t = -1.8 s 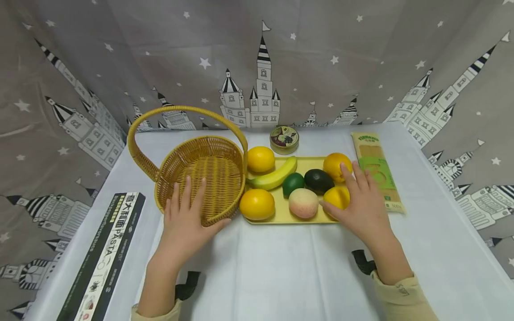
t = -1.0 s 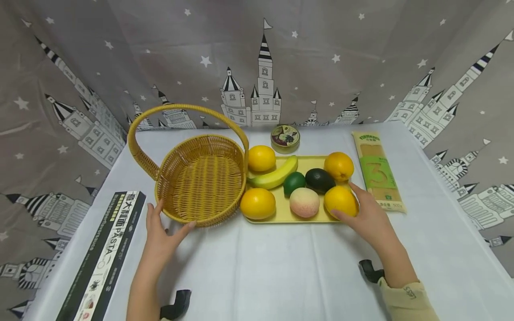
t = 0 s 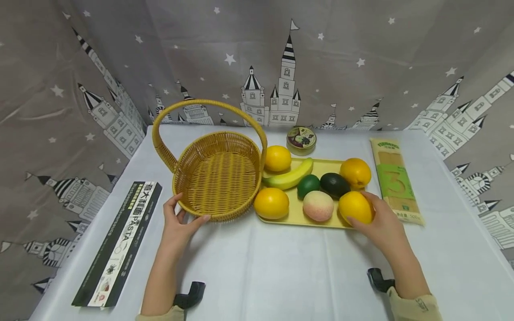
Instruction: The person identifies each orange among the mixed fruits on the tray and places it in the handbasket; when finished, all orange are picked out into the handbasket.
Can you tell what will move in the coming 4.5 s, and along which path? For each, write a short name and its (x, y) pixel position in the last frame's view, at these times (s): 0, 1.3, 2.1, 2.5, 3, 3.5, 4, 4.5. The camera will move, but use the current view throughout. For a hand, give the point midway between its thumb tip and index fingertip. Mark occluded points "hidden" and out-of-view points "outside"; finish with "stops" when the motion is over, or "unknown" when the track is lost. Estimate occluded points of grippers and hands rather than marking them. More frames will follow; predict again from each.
orange: (355, 208) (263, 188) (217, 192) (216, 198) (216, 199) (220, 197) stops
right hand: (345, 204) (251, 186) (205, 191) (203, 196) (203, 197) (208, 193) (234, 174) (310, 155)

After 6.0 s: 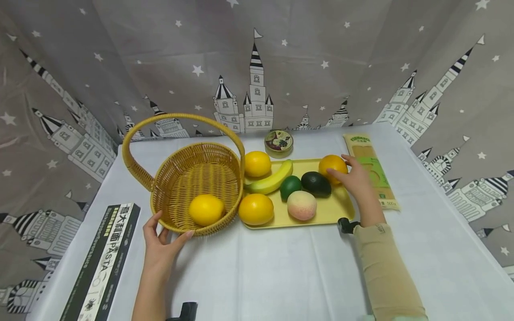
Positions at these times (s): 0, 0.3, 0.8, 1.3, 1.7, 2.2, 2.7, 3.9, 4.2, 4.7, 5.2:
dark orange: (333, 169) (333, 169) (333, 166) (333, 164) (323, 158) (296, 159) (251, 172) (172, 193) (171, 193) (168, 196) (173, 201)
dark green avocado: (316, 184) (316, 184) (316, 184) (316, 184) (312, 173) (311, 168) (309, 162) stops

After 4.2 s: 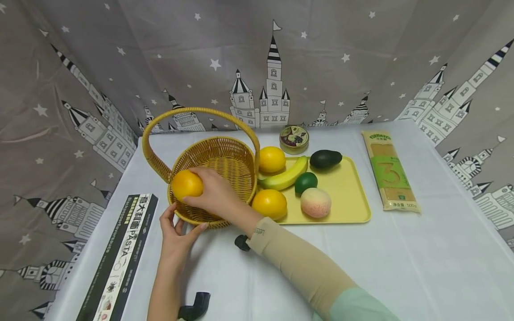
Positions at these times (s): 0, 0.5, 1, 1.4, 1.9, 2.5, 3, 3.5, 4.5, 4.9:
orange: (270, 204) (270, 204) (270, 204) (270, 204) (270, 204) (270, 204) (268, 205) (268, 204) (270, 201) (262, 187)
right hand: (178, 184) (175, 186) (176, 187) (177, 184) (193, 180) (247, 183) (259, 195) (259, 200) (261, 198) (254, 186)

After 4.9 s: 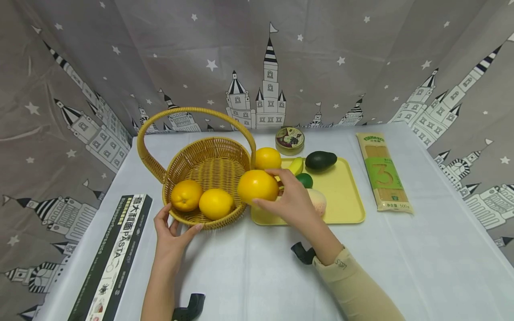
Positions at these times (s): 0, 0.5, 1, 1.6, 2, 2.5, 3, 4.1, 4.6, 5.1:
orange: (258, 187) (221, 176) (213, 173) (213, 177) stops
right hand: (250, 186) (214, 172) (206, 169) (205, 172) (206, 172) (212, 169) (235, 162) (260, 149) (256, 153) (255, 154)

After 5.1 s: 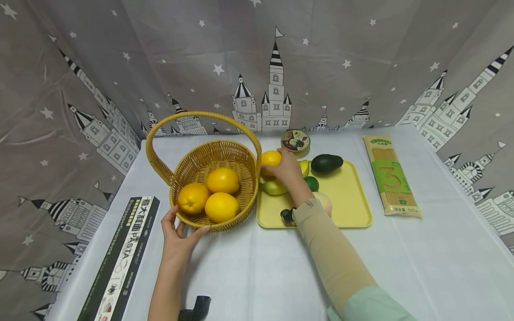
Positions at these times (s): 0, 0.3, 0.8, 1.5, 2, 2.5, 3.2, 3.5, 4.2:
orange: (271, 162) (272, 161) (276, 155) (286, 155) (258, 168) (222, 170) (196, 160) (195, 162) (199, 168)
right hand: (261, 157) (262, 156) (267, 150) (278, 150) (250, 163) (212, 163) (187, 155) (185, 158) (186, 161)

